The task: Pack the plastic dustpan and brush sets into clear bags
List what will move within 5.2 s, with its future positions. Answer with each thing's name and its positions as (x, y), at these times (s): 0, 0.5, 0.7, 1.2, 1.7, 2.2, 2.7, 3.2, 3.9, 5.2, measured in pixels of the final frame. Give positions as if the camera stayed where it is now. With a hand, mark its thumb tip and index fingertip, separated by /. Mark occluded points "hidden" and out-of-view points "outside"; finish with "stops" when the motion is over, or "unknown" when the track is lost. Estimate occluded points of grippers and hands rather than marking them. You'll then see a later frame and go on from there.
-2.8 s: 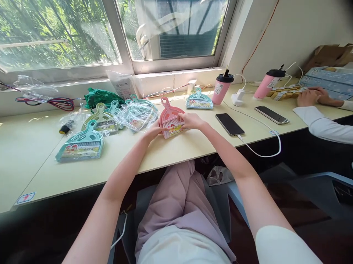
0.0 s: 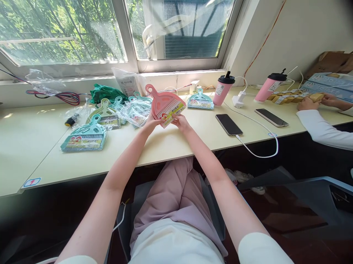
pink dustpan and brush set: (167, 106) (167, 106) (167, 106) (167, 105) (175, 102) (164, 113) (163, 115) (170, 105) (174, 102) (169, 102)
clear plastic bag: (137, 111) (137, 111) (137, 111) (137, 111) (143, 109) (138, 110) (151, 109) (160, 102) (171, 103) (171, 102)
left hand: (167, 121)/(161, 106) (167, 121)/(162, 106) (167, 121)/(162, 106) (168, 120)/(162, 104) (153, 118)/(150, 111) (137, 112)/(139, 111) (149, 109)/(151, 104) (155, 104)/(150, 98) (154, 104)/(161, 106) (166, 112)/(162, 103)
right hand: (170, 115)/(171, 113) (171, 115)/(172, 113) (171, 114)/(172, 113) (171, 115)/(172, 113) (179, 112)/(179, 108) (172, 119)/(171, 116) (168, 120)/(170, 117) (173, 114)/(174, 111) (176, 112)/(178, 110) (172, 113)/(175, 111)

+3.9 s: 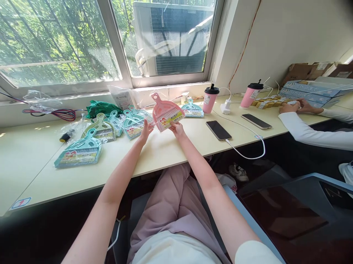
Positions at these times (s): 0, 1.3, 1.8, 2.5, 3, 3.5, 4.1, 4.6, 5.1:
clear plastic bag: (162, 114) (161, 114) (162, 115) (164, 117) (164, 117) (170, 117) (166, 116) (164, 118) (164, 119)
left hand: (147, 116)/(155, 117) (158, 122)/(155, 115) (161, 126)/(151, 114) (162, 127)/(152, 115) (163, 126)/(152, 115) (171, 134)/(166, 123) (159, 121)/(160, 118) (164, 127)/(161, 121) (164, 129)/(162, 123)

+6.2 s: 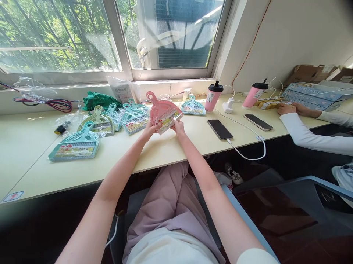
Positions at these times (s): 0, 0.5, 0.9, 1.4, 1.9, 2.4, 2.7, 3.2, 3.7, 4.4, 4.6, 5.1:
pink dustpan and brush set: (164, 114) (156, 117) (147, 120) (155, 123) (157, 120) (157, 121) (165, 115) (159, 117) (152, 117) (135, 124) (133, 121) (137, 109)
clear plastic bag: (164, 116) (156, 120) (147, 124) (155, 125) (156, 122) (157, 123) (165, 116) (158, 119) (150, 119) (134, 125) (133, 122) (137, 110)
right hand: (170, 118)/(171, 120) (169, 119)/(166, 111) (163, 120)/(163, 118) (168, 118)/(170, 120) (171, 118)/(173, 113) (170, 122)/(170, 122) (176, 120)/(176, 118) (172, 119)/(171, 119) (164, 123)/(171, 117) (151, 128)/(153, 121) (147, 122)/(150, 116) (187, 115)/(191, 108)

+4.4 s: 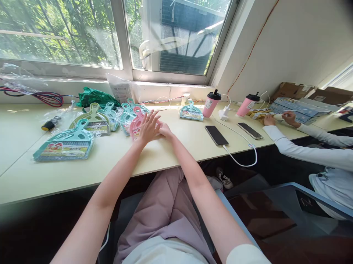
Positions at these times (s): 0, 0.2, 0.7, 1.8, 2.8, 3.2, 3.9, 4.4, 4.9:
pink dustpan and brush set: (141, 125) (135, 122) (138, 111) (141, 123) stops
clear plastic bag: (141, 127) (135, 123) (138, 112) (141, 125) stops
teal dustpan: (191, 112) (191, 112) (191, 111) (185, 136) (158, 120) (162, 118) (176, 116) (170, 121) (171, 126)
teal hand brush: (191, 111) (191, 111) (191, 110) (185, 133) (157, 118) (161, 116) (175, 113) (168, 121) (171, 125)
colorful label card: (191, 116) (191, 116) (190, 114) (187, 142) (160, 129) (165, 127) (179, 122) (175, 123) (187, 117)
clear plastic bag: hidden hidden hidden (132, 110) (132, 110) (132, 110) (126, 111) (139, 122) (139, 122)
left hand: (160, 123)/(161, 117) (149, 122)/(147, 114) (147, 114)/(144, 106) unknown
right hand: (151, 129)/(152, 123) (146, 123)/(149, 117) (185, 119)/(190, 112) (191, 147)/(187, 142) (162, 136)/(162, 138) (167, 125)/(171, 127) (176, 122)/(181, 124) (178, 123)/(180, 124) (181, 120)/(180, 120)

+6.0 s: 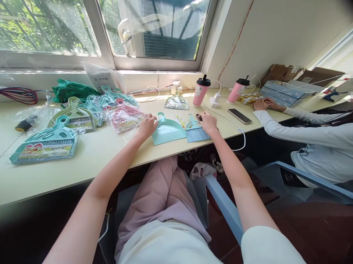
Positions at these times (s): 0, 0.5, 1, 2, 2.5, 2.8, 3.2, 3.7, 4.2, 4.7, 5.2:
teal dustpan: (168, 131) (163, 119) (155, 119) (158, 121) (161, 121) (159, 113) (159, 112) (152, 107) (154, 109) stops
teal hand brush: (195, 130) (196, 121) (157, 116) (158, 119) (160, 121) (159, 113) (159, 111) (151, 106) (153, 107) stops
colorful label card: (181, 122) (181, 122) (181, 122) (182, 123) (182, 123) (189, 127) (197, 130) (165, 113) (159, 116) stops
left hand: (156, 122)/(159, 122) (151, 113)/(150, 113) (153, 111)/(153, 116) (154, 111)/(155, 112) (159, 117)/(157, 115) (156, 119)/(155, 113) (155, 117)/(153, 106) (150, 112)/(145, 103) (150, 109)/(147, 105) (154, 119)/(146, 104) (153, 118)/(147, 103)
right hand: (198, 122)/(197, 120) (196, 111)/(198, 112) (162, 107)/(162, 108) (157, 111)/(160, 113) (176, 116)/(178, 115) (187, 128)/(187, 122) (194, 134)/(194, 130) (164, 109)/(166, 113) (155, 115)/(161, 119) (161, 115)/(169, 110) (160, 117)/(162, 114)

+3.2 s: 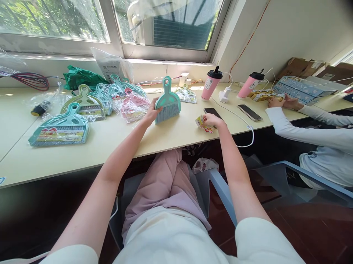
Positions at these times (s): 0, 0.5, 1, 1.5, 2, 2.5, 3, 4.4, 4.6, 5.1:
teal dustpan: (168, 103) (161, 98) (162, 100) (163, 100) (164, 99) (163, 99) (164, 100) (166, 102) (164, 106) (157, 113)
teal hand brush: (168, 103) (160, 97) (161, 98) (162, 98) (163, 98) (162, 98) (163, 98) (165, 100) (163, 105) (156, 113)
colorful label card: (205, 124) (174, 104) (168, 107) (169, 108) (170, 107) (169, 107) (170, 108) (172, 107) (171, 111) (165, 114)
clear plastic bag: (133, 106) (133, 106) (133, 106) (133, 106) (133, 106) (133, 106) (133, 106) (131, 103) (129, 99) (124, 96)
left hand: (164, 109)/(161, 97) (158, 103)/(154, 93) (159, 100)/(156, 96) (162, 110)/(155, 95) (162, 109)/(155, 94) (162, 110)/(156, 95) (164, 110)/(157, 96) (153, 116)/(148, 99) (151, 112)/(141, 93) (136, 100)/(138, 95)
right hand: (201, 128)/(202, 123) (173, 101)/(174, 105) (164, 107)/(169, 110) (169, 107)/(177, 102) (168, 109)/(170, 106) (169, 106)/(170, 106) (169, 107)/(170, 106) (171, 108)/(174, 106) (170, 110)/(172, 108) (164, 114)/(166, 112)

